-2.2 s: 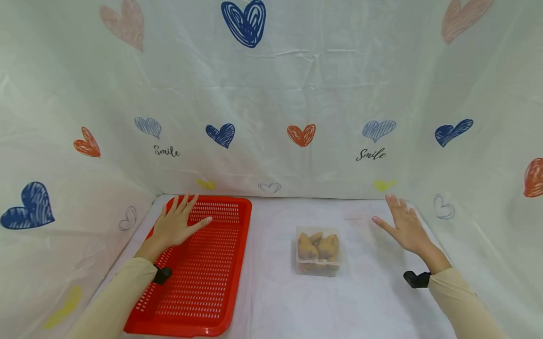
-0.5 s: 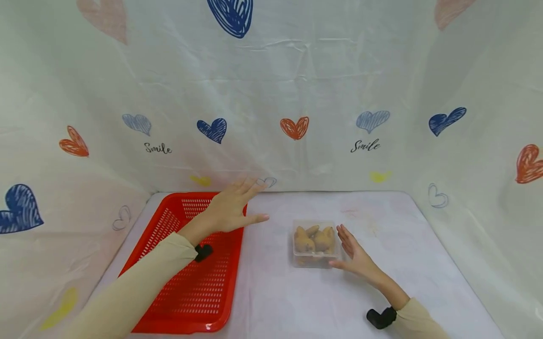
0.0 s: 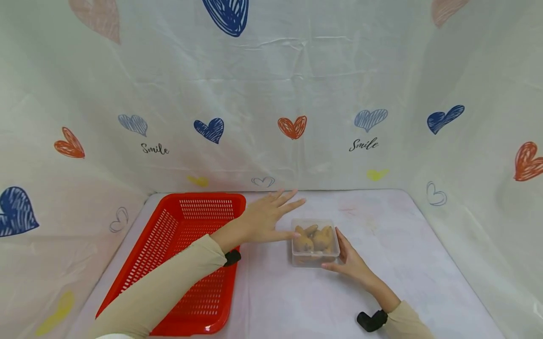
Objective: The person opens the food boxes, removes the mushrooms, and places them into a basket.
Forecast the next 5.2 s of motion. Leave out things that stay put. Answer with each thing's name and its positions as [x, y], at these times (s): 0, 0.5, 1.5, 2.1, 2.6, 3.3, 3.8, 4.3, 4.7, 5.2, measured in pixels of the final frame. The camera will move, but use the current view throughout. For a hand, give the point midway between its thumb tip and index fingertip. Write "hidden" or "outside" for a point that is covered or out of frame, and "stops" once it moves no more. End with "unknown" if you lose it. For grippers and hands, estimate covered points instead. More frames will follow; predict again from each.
clear plastic hinged box lid: [315, 236] [315, 236] [315, 237] [314, 238] [314, 238] [315, 234] [315, 224] [314, 210] [313, 204] [312, 203]
left hand: [301, 219] [326, 243] [327, 253] [330, 254] [331, 251] [328, 248] [329, 230] [324, 206] [315, 194] [304, 188]

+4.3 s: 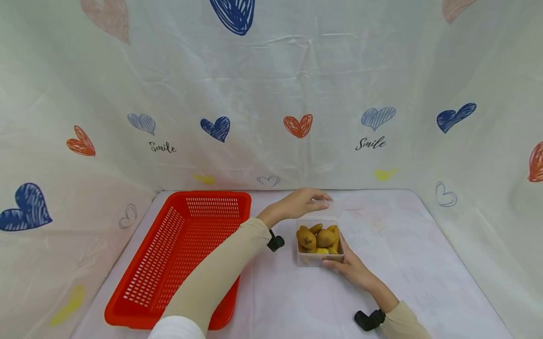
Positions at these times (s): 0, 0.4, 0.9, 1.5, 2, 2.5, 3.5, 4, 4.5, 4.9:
left hand: [329, 205] [320, 193] [309, 187] [301, 185] [297, 188] [296, 197] [295, 204] [291, 198] [294, 187] [307, 202]

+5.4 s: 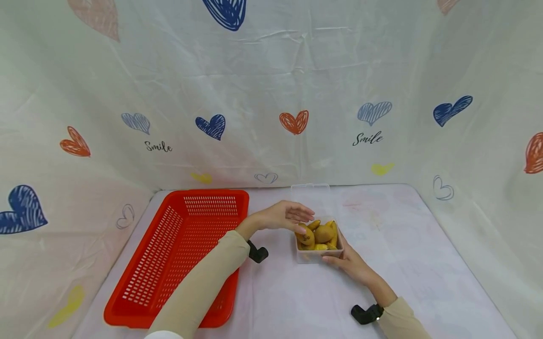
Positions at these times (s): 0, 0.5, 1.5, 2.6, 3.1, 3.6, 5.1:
yellow-brown mushroom: [305, 236] [305, 235] [305, 223] [253, 203] [232, 209] [224, 221] [222, 231]
left hand: [308, 225] [304, 238] [302, 225] [250, 205] [228, 210] [222, 223] [216, 226]

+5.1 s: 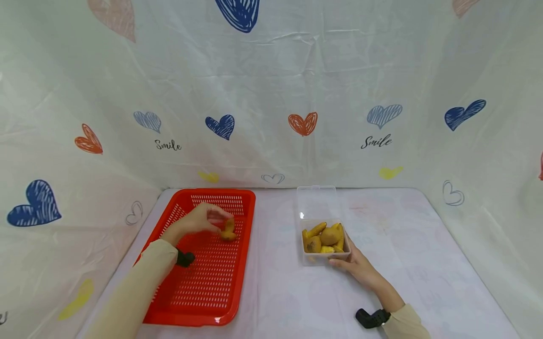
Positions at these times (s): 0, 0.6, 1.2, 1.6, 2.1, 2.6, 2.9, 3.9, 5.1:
yellow-brown mushroom: [330, 235] [330, 235] [330, 235] [330, 235] [330, 235] [331, 234] [330, 234] [316, 213] [232, 201]
left hand: [222, 225] [242, 203] [296, 211] [318, 223] [331, 232] [334, 238] [333, 238] [316, 216] [228, 203]

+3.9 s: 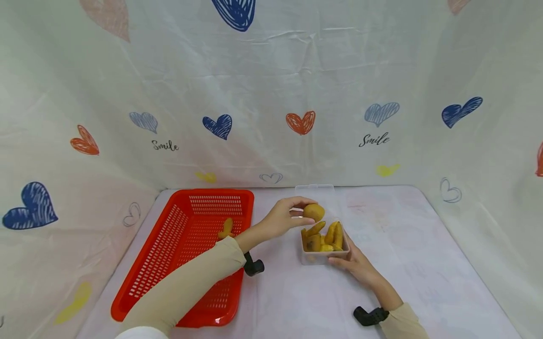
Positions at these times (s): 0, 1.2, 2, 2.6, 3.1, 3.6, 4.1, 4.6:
yellow-brown mushroom: [314, 212] [230, 201] [216, 215] [209, 224] [210, 231] stops
left hand: [314, 215] [226, 203] [211, 218] [205, 228] [205, 236] [214, 222] [246, 206] [288, 215]

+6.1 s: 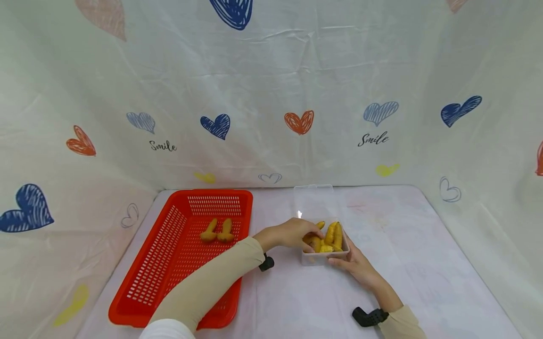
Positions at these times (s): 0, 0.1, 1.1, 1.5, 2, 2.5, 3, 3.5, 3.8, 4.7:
yellow-brown mushroom: [314, 243] [314, 243] [315, 243] [316, 241] [316, 237] [304, 220] [275, 216] [234, 212] [217, 212] [197, 219]
left hand: [318, 248] [318, 249] [318, 251] [320, 250] [320, 243] [306, 224] [275, 221] [233, 216] [216, 216] [196, 223]

